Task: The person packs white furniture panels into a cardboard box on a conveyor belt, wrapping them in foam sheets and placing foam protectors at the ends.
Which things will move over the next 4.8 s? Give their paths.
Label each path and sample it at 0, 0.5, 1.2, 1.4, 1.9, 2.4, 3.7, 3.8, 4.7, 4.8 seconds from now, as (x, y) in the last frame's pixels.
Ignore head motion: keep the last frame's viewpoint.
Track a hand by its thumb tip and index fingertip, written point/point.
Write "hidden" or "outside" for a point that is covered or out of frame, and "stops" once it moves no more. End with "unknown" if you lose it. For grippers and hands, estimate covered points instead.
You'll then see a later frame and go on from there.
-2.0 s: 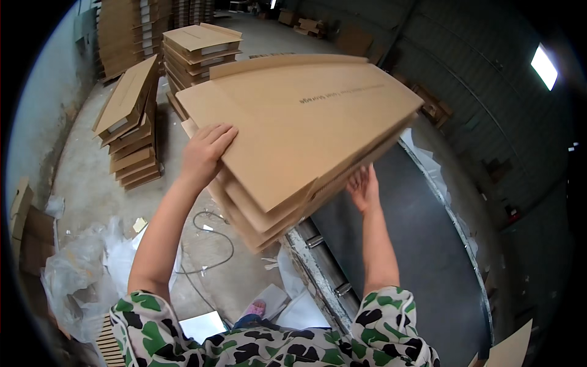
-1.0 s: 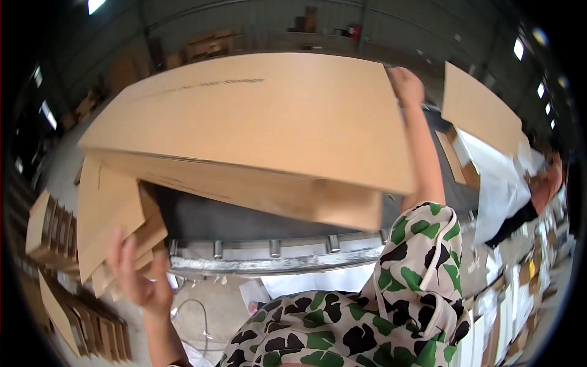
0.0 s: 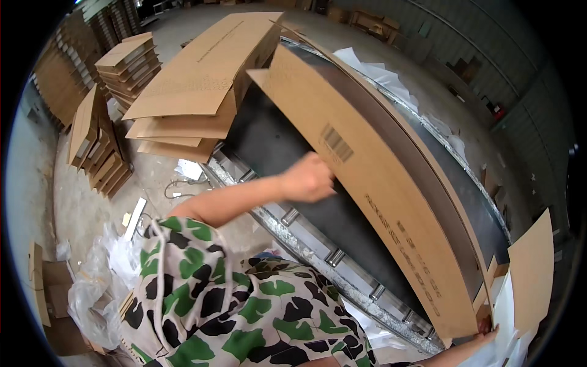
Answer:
long cardboard box with white foam lining: (385, 197) (371, 213) (398, 196) (396, 203) (403, 204) (415, 216) (458, 255) stops
left hand: (325, 190)/(326, 184) (232, 116)/(231, 108) (324, 211)/(340, 198) (322, 211)/(343, 199) (309, 192)/(325, 188) (328, 178)/(343, 175) outside outside outside outside
right hand: (498, 324)/(492, 320) (501, 324)/(497, 317) (441, 147)/(460, 140) (424, 167)/(436, 164) (393, 262)/(397, 271) (390, 337)/(395, 338) outside outside outside outside

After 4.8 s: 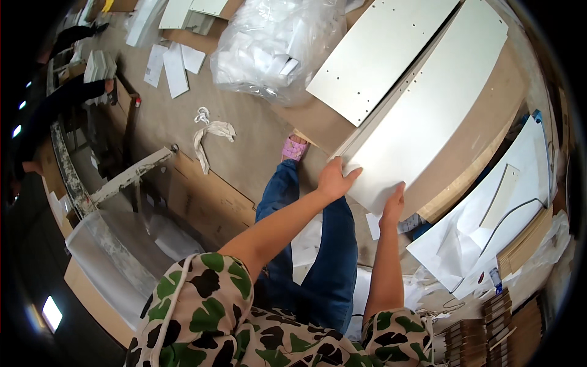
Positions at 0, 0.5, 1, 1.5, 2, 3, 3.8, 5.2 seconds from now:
long white furniture panels: (431, 106) (402, 51) (389, 52) (437, 123) (420, 217) outside outside outside
left hand: (357, 169)/(342, 162) (338, 76)/(325, 65) (315, 87)/(303, 82) (343, 222)/(344, 222) (416, 110)/(415, 126) outside outside outside
right hand: (399, 185)/(390, 189) (373, 109)/(373, 119) (337, 121)/(353, 118) (364, 258)/(357, 236) (353, 342)/(367, 326) outside outside outside

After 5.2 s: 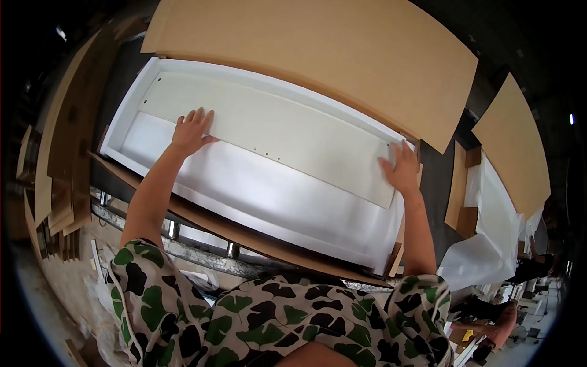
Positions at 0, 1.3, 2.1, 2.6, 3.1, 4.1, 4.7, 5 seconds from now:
long white furniture panels: (271, 128) (252, 108) hidden hidden hidden hidden hidden hidden
long white furniture panels: outside outside outside outside outside outside (410, 361) (411, 357)
left hand: (213, 139)/(209, 112) (207, 263)/(200, 257) (364, 337)/(362, 336) (405, 341)/(406, 338) (421, 309)/(424, 303) (397, 359)/(399, 358) (417, 357)/(418, 352) (418, 348)/(420, 345)
right hand: (380, 161)/(393, 142) (347, 167)/(352, 143) (341, 338)/(328, 343) (351, 340)/(347, 342) outside (388, 360)/(383, 358) (412, 353)/(408, 348) (414, 346)/(407, 348)

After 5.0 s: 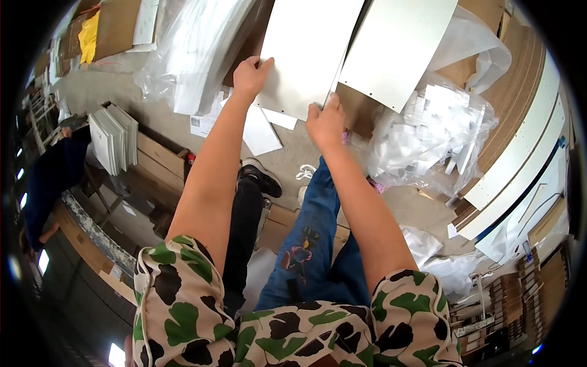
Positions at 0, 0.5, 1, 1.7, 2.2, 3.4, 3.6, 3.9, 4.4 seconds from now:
long white furniture panels: (312, 41) (316, 41) (364, 55) (457, 236) (476, 352) (406, 365) (391, 362) (388, 354) (390, 329)
left hand: (272, 60)/(263, 65) (286, 83)/(268, 81) (326, 106)/(316, 108) (404, 106)/(402, 111) (517, 309)/(515, 285) outside outside/(410, 366) (407, 360)/(405, 358) outside/(404, 366)
right hand: (311, 107)/(334, 96) (318, 120)/(330, 113) (372, 189)/(366, 183) (439, 301)/(433, 292) (420, 360)/(421, 353) outside outside outside/(338, 362) (347, 363)/(346, 355)

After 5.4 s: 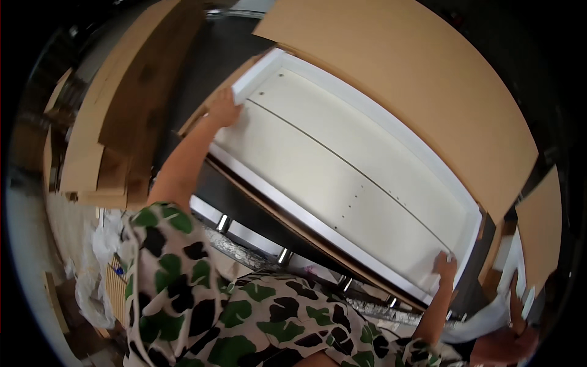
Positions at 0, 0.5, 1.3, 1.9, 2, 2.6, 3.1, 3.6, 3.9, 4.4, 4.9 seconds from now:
long cardboard box with white foam lining: (339, 170) (339, 170) (354, 148) (292, 227) (286, 242) stops
long white furniture panels: (330, 188) (331, 194) (381, 139) stops
small white foam strip: hidden hidden hidden hidden hidden hidden hidden (341, 360) (340, 354) outside outside
left hand: (242, 105)/(231, 86) (250, 121)/(238, 96) (235, 321)/(234, 324) (261, 350)/(264, 351) (272, 359)/(275, 360) (337, 346)/(338, 344) (337, 349)/(340, 347) (347, 360)/(346, 358) (340, 349)/(347, 346) (346, 366)/(347, 364) outside
right hand: (442, 253)/(443, 255) (437, 251)/(439, 255) (444, 235)/(444, 242) (306, 254)/(300, 240) (256, 281)/(244, 272) (299, 298)/(292, 294) (325, 275)/(323, 268) (339, 336)/(340, 329) (342, 339)/(342, 333) outside/(332, 364) outside

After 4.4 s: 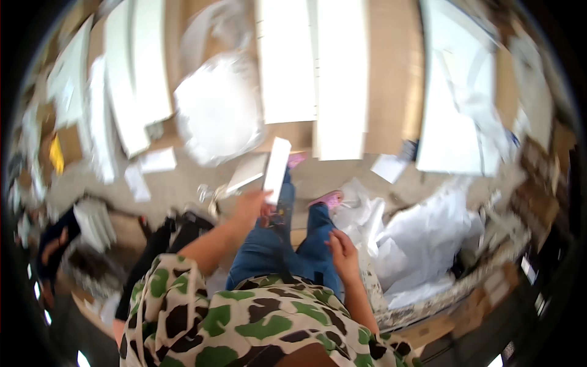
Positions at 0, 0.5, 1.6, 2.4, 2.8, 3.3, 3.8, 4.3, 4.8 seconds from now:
small white foam strip: (276, 171) (415, 334) (285, 363) hidden hidden hidden hidden hidden hidden
translucent white foam sheet: (431, 239) (431, 239) (431, 239) (431, 239) (431, 239) (426, 230) (432, 230) (450, 257) (452, 281)
left hand: (269, 194)/(271, 197) (360, 320)/(378, 309) (403, 286)/(405, 277) (401, 215)/(396, 202) (423, 217)/(419, 211) (428, 229)/(431, 224) (437, 216)/(439, 214) (449, 249)/(444, 247) (473, 266)/(467, 267)
right hand: (333, 239)/(334, 230) (398, 335)/(407, 336) (281, 349)/(277, 349) (426, 280)/(428, 278) (443, 251)/(445, 249) (438, 217)/(438, 220) (433, 256)/(432, 255) (465, 268)/(466, 264) (417, 295)/(407, 291)

